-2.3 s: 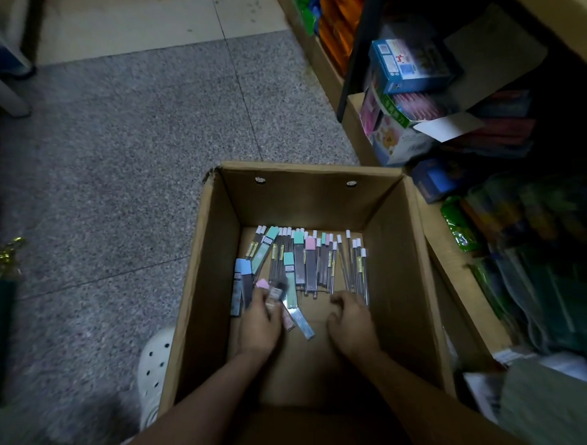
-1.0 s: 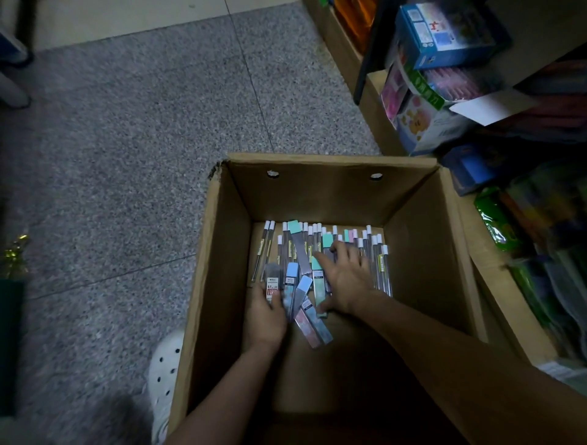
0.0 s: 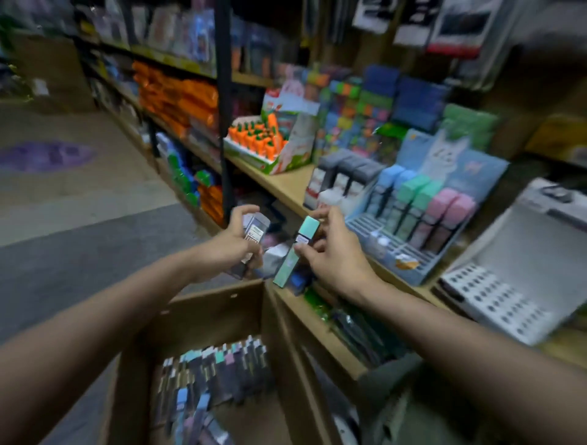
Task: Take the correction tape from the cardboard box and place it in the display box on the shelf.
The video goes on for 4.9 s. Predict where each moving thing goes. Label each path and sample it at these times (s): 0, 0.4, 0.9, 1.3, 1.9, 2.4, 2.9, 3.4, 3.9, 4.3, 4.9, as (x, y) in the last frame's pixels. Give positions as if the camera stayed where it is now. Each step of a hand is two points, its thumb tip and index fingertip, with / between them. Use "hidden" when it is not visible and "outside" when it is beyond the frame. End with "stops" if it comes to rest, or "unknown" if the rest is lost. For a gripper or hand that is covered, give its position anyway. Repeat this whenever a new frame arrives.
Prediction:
grey case with white and red label: (251, 240) (317, 228) (306, 221) (308, 218) (314, 211) (320, 159) (313, 181) stops
mint green slim case: (296, 251) (407, 179) (396, 204) (389, 208) (388, 194) (388, 194) hidden hidden hidden hidden hidden
light blue slim case: (217, 429) (217, 429) (217, 429) (217, 429) (217, 429) (217, 429) (217, 429) (217, 429) (217, 429) (216, 422) (224, 410)
light blue slim case: (199, 415) (199, 415) (199, 415) (199, 415) (199, 415) (199, 415) (199, 415) (199, 415) (199, 415) (202, 412) (182, 405)
light blue slim case: (181, 410) (181, 410) (181, 410) (181, 410) (181, 410) (181, 410) (181, 410) (181, 410) (181, 410) (181, 410) (176, 422)
left hand: (257, 252)/(262, 214) (328, 224)/(333, 188) (312, 223)/(309, 193) (315, 220)/(313, 203) (313, 215)/(318, 202) (304, 202)/(292, 179) (315, 213)/(306, 184) (258, 276)/(262, 269) (201, 439)/(193, 436) (204, 417)/(196, 412) (179, 424)/(175, 428)
right hand: (296, 242)/(310, 219) (403, 172)/(430, 148) (394, 203)/(405, 181) (390, 211)/(401, 191) (316, 189)/(325, 174) (327, 137)/(334, 128) (312, 168)/(316, 158) (266, 254)/(265, 238) (232, 427)/(234, 421) (215, 426)/(223, 411) (230, 422)/(231, 412)

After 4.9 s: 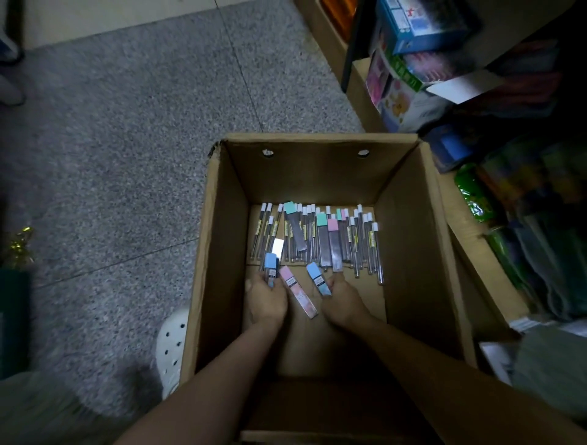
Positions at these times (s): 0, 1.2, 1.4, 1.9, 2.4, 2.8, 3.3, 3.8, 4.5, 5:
light blue slim case: (319, 280) (361, 240) (452, 169) hidden hidden hidden hidden hidden outside hidden
light blue slim case: (276, 257) (311, 235) (377, 164) hidden hidden outside outside outside outside hidden
light blue slim case: (270, 271) (296, 230) (345, 159) outside outside outside outside outside outside outside
pink slim case: (298, 292) (347, 257) (429, 196) hidden hidden hidden hidden hidden hidden hidden
left hand: (273, 278)/(269, 277) (312, 250)/(310, 243) (379, 182)/(377, 184) outside outside outside outside outside outside unknown
right hand: (325, 293)/(326, 283) (341, 256)/(349, 252) (410, 195)/(417, 186) outside unknown

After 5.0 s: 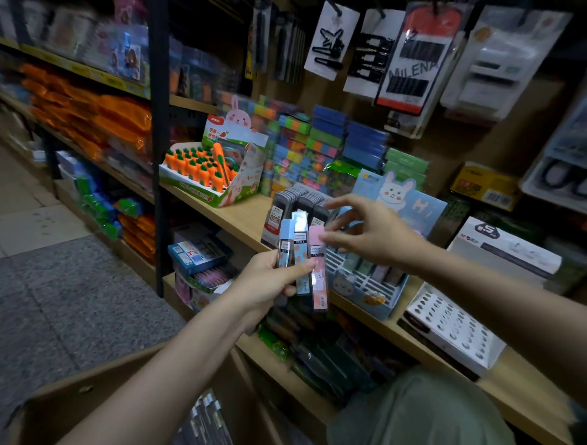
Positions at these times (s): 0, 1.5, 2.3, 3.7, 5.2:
light blue slim case: (301, 252) (311, 273) (320, 267) (345, 235) (346, 239)
light blue slim case: (285, 250) (290, 269) (296, 264) (308, 251) (331, 234)
pink slim case: (318, 266) (403, 260) hidden (395, 271) (395, 271)
left hand: (316, 260)/(314, 260) (316, 277)/(318, 269) (320, 273)/(320, 262) (315, 262)/(318, 245) (324, 292)/(330, 259)
right hand: (316, 237)/(321, 209) (399, 260)/(411, 248) (318, 241)/(318, 225) (330, 190)/(335, 188) (361, 197)/(356, 199)

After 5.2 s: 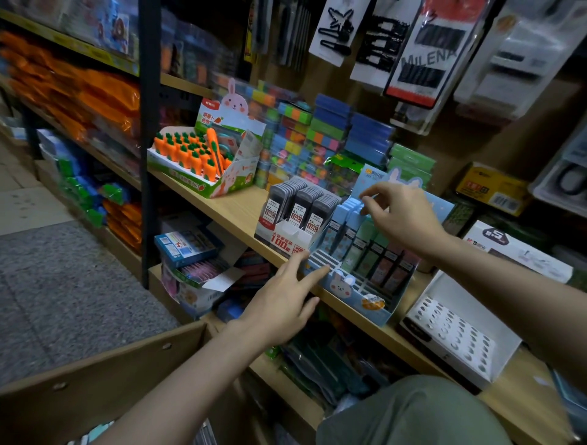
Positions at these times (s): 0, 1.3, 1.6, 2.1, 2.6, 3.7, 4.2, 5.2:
mint green slim case: hidden outside outside outside outside (237, 323) (292, 307) (303, 302)
pink slim case: hidden hidden hidden hidden (151, 442) (292, 348) (423, 267) (393, 262)
left hand: (320, 294)/(328, 259) outside outside/(126, 432) outside outside (252, 323)/(253, 278) (303, 305)/(305, 260) (308, 302)/(309, 280)
right hand: (365, 195)/(359, 196) outside/(177, 433) (163, 441)/(175, 415) (175, 436)/(178, 434) outside (278, 339)/(288, 290) (412, 256)/(435, 230) (385, 262)/(393, 238)

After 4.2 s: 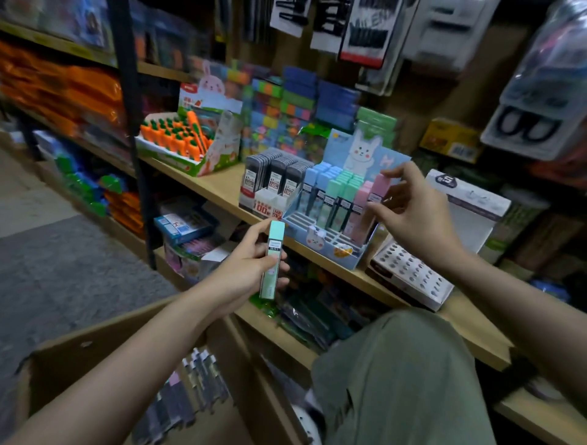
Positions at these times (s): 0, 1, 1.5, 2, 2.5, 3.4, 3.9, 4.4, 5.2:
mint green slim case: (272, 260) (281, 254) (298, 243) (348, 194) (337, 208) hidden hidden hidden hidden
pink slim case: (371, 208) (355, 212) (349, 206) (349, 206) hidden hidden hidden hidden hidden
left hand: (279, 254)/(279, 217) (283, 251)/(283, 234) (298, 244)/(304, 223) (315, 247)/(315, 218) (309, 256)/(312, 221) (185, 335)/(187, 334) (162, 418)/(147, 415) (158, 410)/(140, 400) (160, 399)/(156, 401)
right hand: (366, 203)/(382, 177) (351, 214)/(357, 193) (302, 232)/(306, 210) (352, 171)/(364, 161) (340, 191)/(349, 186) (211, 325)/(212, 318) (180, 397)/(183, 386) (179, 397)/(184, 384) (166, 404)/(176, 395)

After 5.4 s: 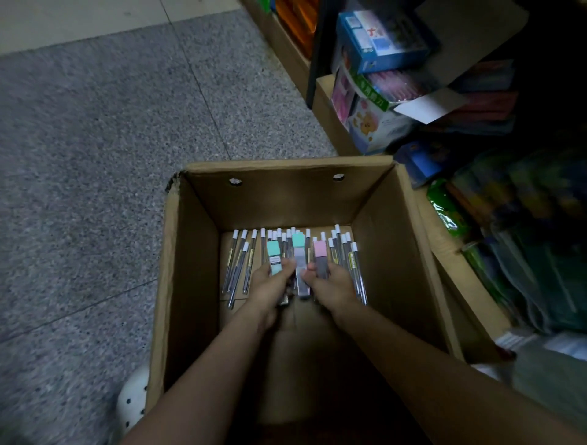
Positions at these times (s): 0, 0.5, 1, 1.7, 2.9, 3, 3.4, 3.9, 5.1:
mint green slim case: (275, 263) (298, 202) outside outside outside outside hidden hidden hidden
mint green slim case: (301, 264) (335, 215) outside outside outside outside outside hidden hidden
pink slim case with dark back: (321, 263) (384, 261) outside hidden hidden hidden hidden hidden hidden
left hand: (295, 260)/(295, 262) (350, 224)/(343, 213) outside outside unknown
right hand: (303, 271)/(305, 269) (339, 259)/(321, 257) unknown

